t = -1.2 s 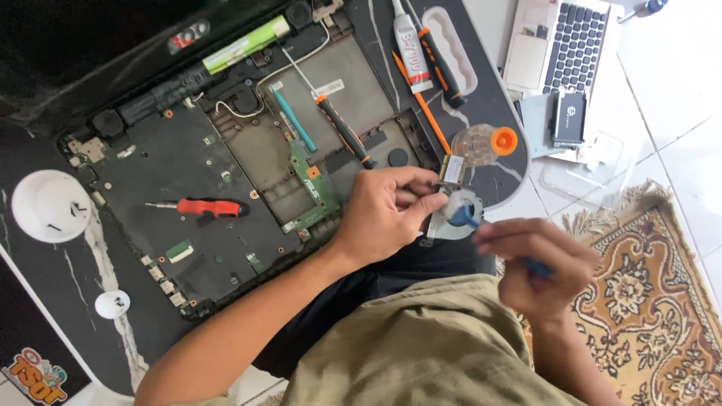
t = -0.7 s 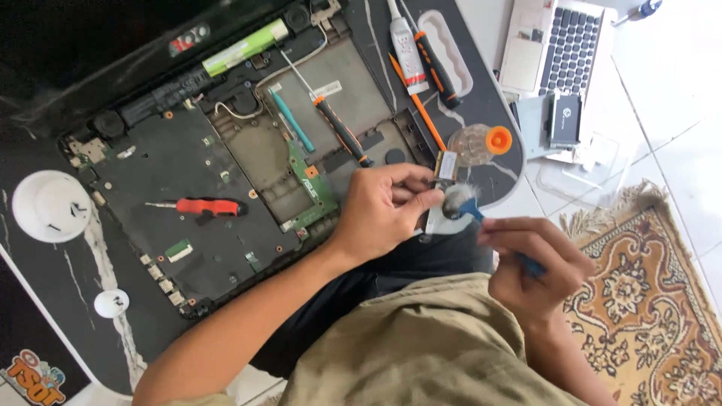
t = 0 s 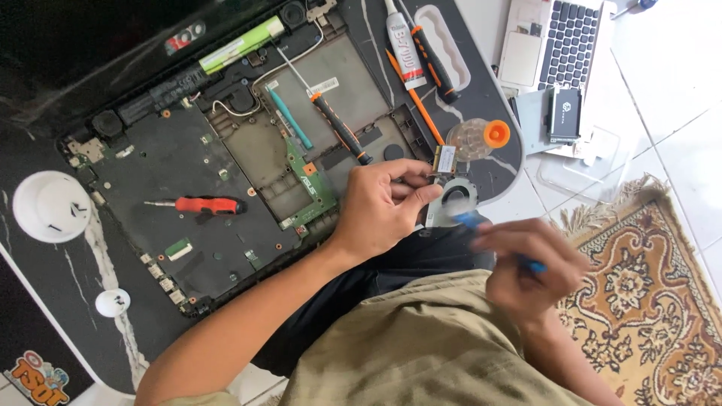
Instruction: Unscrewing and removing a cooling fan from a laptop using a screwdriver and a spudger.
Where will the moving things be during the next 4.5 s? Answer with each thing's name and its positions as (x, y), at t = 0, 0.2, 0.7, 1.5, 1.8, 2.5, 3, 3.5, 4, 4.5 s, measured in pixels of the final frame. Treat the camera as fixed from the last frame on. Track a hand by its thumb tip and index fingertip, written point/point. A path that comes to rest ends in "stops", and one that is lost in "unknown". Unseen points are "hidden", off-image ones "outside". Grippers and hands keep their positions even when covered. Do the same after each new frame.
gray laptop cooling fan with heatsink: (450, 201) (452, 199) (452, 201) (453, 199) (453, 196) (454, 195) (456, 197) (455, 195) (455, 193) (448, 180)
small blue cleaning brush: (496, 237) (506, 233) (488, 237) (491, 243) (491, 242) (499, 221) (508, 219) (502, 240) (574, 206) (551, 206)
left hand: (439, 190)/(435, 176) (441, 190)/(435, 175) (438, 188)/(433, 174) (441, 187)/(436, 172) (440, 185)/(429, 171) (440, 187)/(430, 173) (441, 188)/(437, 173) (440, 187)/(436, 172) (439, 186)/(438, 170) (426, 174)/(423, 158)
right hand: (515, 249)/(481, 251) (522, 221)/(490, 236) (500, 240)/(465, 255) (511, 257)/(479, 259) (511, 245)/(474, 259) (516, 230)/(481, 237) (531, 241)/(497, 237) (525, 244)/(487, 257) (578, 198)/(558, 202) (550, 195)/(540, 201)

